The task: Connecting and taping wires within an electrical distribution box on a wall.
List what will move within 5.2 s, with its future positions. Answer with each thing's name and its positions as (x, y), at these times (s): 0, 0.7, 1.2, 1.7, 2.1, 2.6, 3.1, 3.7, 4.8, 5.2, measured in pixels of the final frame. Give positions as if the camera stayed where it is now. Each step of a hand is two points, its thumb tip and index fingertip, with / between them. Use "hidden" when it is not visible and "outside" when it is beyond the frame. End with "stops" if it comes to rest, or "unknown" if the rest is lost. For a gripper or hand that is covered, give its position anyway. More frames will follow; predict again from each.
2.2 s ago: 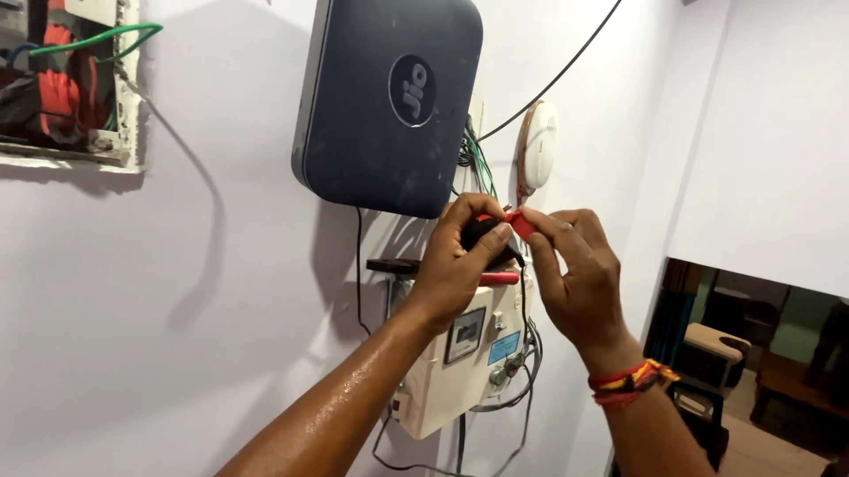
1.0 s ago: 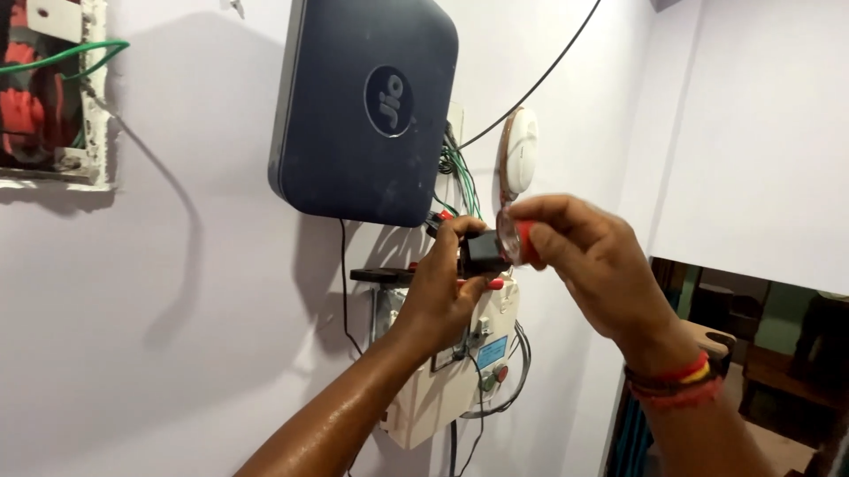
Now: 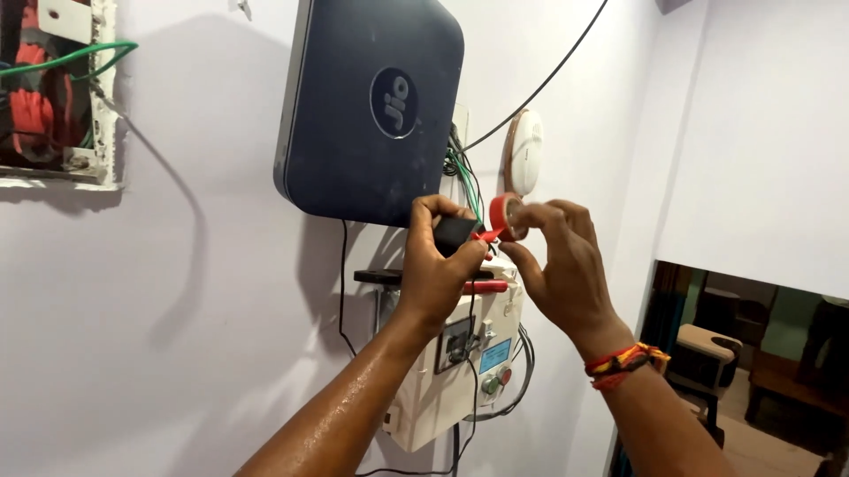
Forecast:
black power adapter: (456, 236) (462, 242) (469, 238) (455, 236) (455, 235) (466, 241) (459, 231) (469, 236) (472, 241) (477, 247)
red electrical tape roll: (508, 217) (524, 270) (521, 234) (500, 226) (509, 262) (512, 226) (497, 192) (478, 194) (459, 187) (474, 204)
left hand: (480, 246)/(458, 212) (485, 254)/(462, 218) (493, 254)/(465, 215) (475, 245)/(456, 214) (474, 243)/(460, 216) (491, 253)/(470, 220) (473, 229)/(473, 204) (488, 228)/(469, 188) (470, 260)/(482, 217) (483, 262)/(483, 217)
right hand: (504, 247)/(521, 207) (517, 285)/(516, 251) (538, 234)/(516, 205) (500, 259)/(511, 198) (498, 279)/(502, 241) (521, 231)/(505, 200) (521, 233)/(523, 170) (470, 271)/(484, 178) (481, 196)/(477, 163) (486, 213)/(480, 198)

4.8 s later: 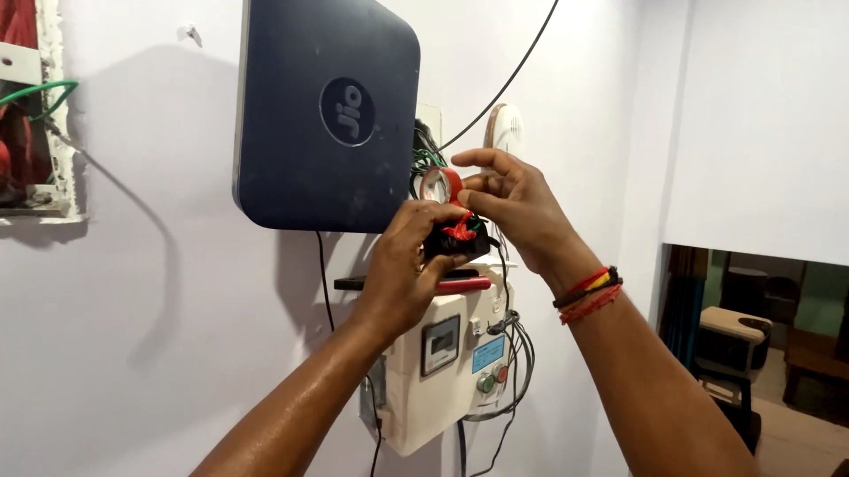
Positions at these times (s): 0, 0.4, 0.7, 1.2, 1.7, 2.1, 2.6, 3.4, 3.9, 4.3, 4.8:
black power adapter: (458, 240) (462, 245) (459, 238) (467, 240) (467, 249) (463, 248) (469, 254) (478, 256) (470, 267) (464, 262) (463, 251)
red electrical tape roll: (440, 187) (457, 202) (465, 203) (456, 274) (463, 294) (491, 267) (504, 178) (468, 170) (455, 199) (457, 209) (449, 205)
left hand: (458, 259)/(464, 215) (470, 260)/(465, 214) (468, 242)/(457, 202) (464, 237)/(458, 203) (464, 253)/(460, 213) (463, 262)/(469, 218) (465, 255)/(467, 214) (471, 262)/(450, 225) (472, 282)/(450, 242) (465, 281)/(466, 234) (459, 261)/(456, 214)
right hand: (463, 193)/(456, 160) (470, 210)/(464, 196) (474, 302)/(468, 298) (441, 281)/(444, 259) (447, 307)/(463, 310) (496, 301)/(516, 289) (493, 202)/(516, 187) (469, 190)/(485, 182) (454, 222)/(469, 208) (454, 213)/(470, 220) (474, 316)/(469, 302)

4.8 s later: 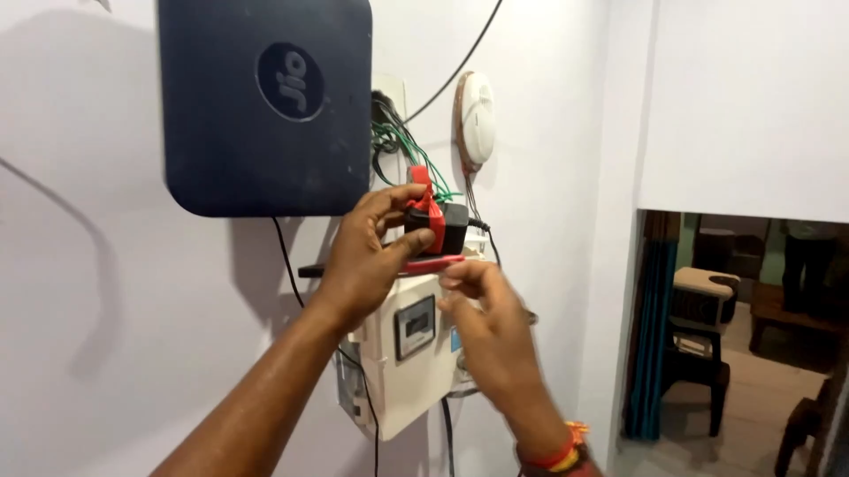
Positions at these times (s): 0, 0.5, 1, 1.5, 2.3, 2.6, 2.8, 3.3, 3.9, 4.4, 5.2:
black power adapter: (436, 228) (430, 233) (437, 222) (441, 214) (440, 229) (431, 235) (429, 239) (436, 244) (437, 240) (426, 243) (423, 227)
red electrical tape roll: (419, 180) (437, 221) (453, 256) (455, 254) (466, 277) (484, 215) (472, 165) (427, 153) (425, 160) (414, 151) (420, 155)
left hand: (433, 238)/(428, 190) (419, 234)/(421, 197) (422, 211)/(423, 187) (429, 201)/(429, 192) (430, 223)/(430, 197) (421, 235)/(421, 203) (422, 237)/(424, 206) (419, 246)/(427, 213) (427, 246)/(403, 196) (426, 214)/(423, 203) (426, 229)/(409, 189)
right hand: (452, 293)/(447, 280) (429, 238)/(435, 222) (429, 234)/(433, 227) (441, 259)/(450, 253) (446, 304)/(467, 285) (456, 246)/(485, 232) (449, 201)/(474, 182) (425, 178)/(431, 166) (416, 187)/(433, 179) (401, 179)/(427, 170) (411, 163)/(423, 175)

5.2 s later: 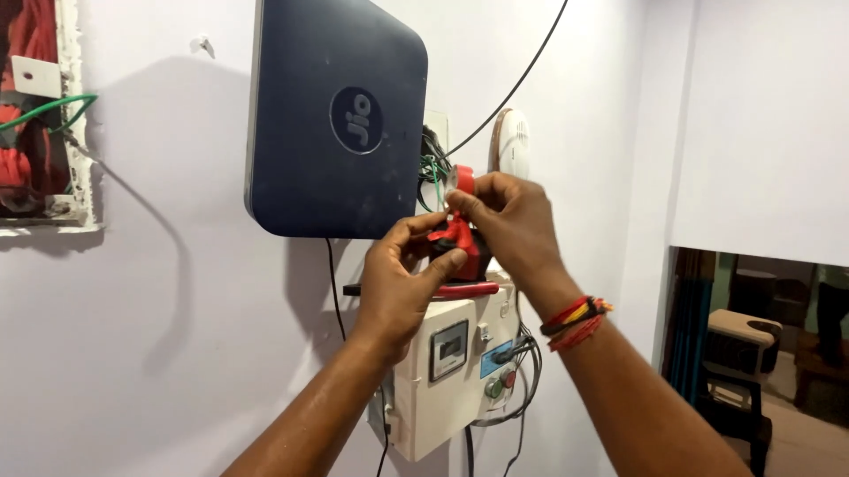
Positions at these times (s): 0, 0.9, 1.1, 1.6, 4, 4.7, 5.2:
black power adapter: (460, 254) (471, 247) (462, 244) (469, 247) hidden hidden (505, 303)
red electrical tape roll: (460, 187) (450, 193) (453, 198) (444, 209) hidden (544, 253) (561, 289)
right hand: (452, 194)/(462, 205) (452, 193)/(467, 189) (457, 194)/(466, 192) (459, 203)/(453, 195) (551, 327)/(569, 303) (523, 290)/(544, 257) (545, 319)/(547, 303)

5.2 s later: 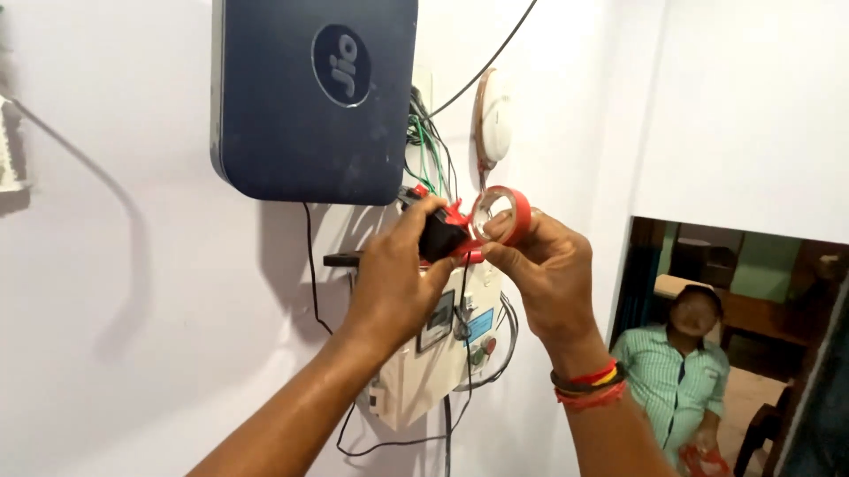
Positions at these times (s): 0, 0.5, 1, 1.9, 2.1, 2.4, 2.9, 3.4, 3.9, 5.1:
black power adapter: (444, 235) (425, 223) (420, 225) (421, 217) (420, 216) (425, 221) (416, 218) (429, 230) (418, 221) (424, 215)
red electrical tape roll: (500, 219) (470, 172) (457, 169) (469, 235) (471, 207) (455, 185) (458, 232) (452, 213) (447, 182) (427, 156)
left hand: (458, 257)/(443, 202) (423, 247)/(419, 189) (419, 252)/(417, 188) (431, 241)/(432, 205) (434, 241)/(439, 206) (437, 236)/(441, 211) (422, 241)/(405, 198) (412, 245)/(425, 215) (410, 240)/(419, 197) (418, 234)/(427, 196)
right hand: (484, 249)/(487, 233) (448, 203)/(461, 191) (441, 187)/(445, 186) (453, 246)/(463, 213) (469, 217)/(463, 183) (482, 220)/(480, 163) (448, 250)/(459, 219) (461, 214)/(447, 189) (462, 214)/(455, 166) (443, 169)/(435, 119)

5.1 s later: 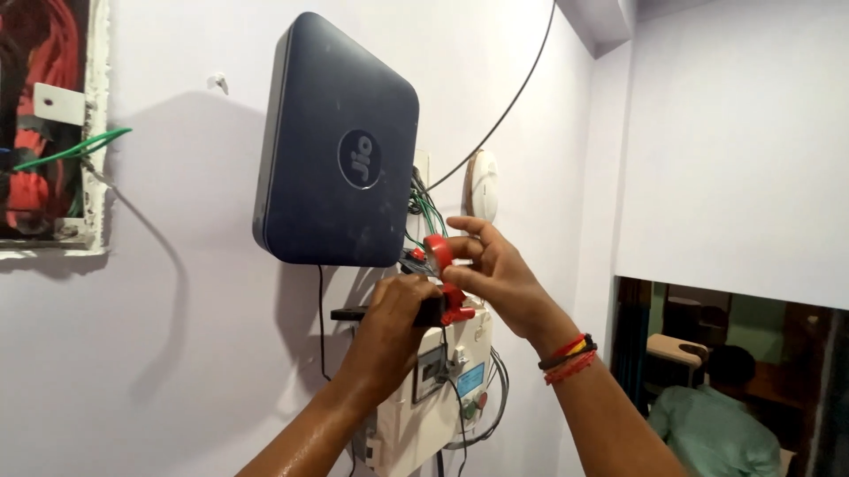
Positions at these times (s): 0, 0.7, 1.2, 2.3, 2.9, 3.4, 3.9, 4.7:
black power adapter: (435, 307) (434, 298) (428, 293) (424, 292) (428, 299) (426, 302) (412, 305) (419, 303)
red electrical tape roll: (439, 256) (410, 257) (406, 258) hidden hidden (429, 272) (423, 274) (417, 272)
left hand: (430, 323)/(438, 291) (433, 317)/(440, 273) (427, 314)/(418, 270) (421, 300)/(416, 268) (421, 300)/(415, 267) (421, 323)/(417, 279) (419, 323)/(409, 279) (419, 311)/(409, 279)
right hand: (452, 268)/(447, 225) (423, 256)/(428, 248) (487, 259)/(471, 257) (455, 311)/(449, 295) (440, 347)/(449, 317) (447, 289)/(452, 287) (435, 301)/(431, 308) (441, 337)/(445, 299)

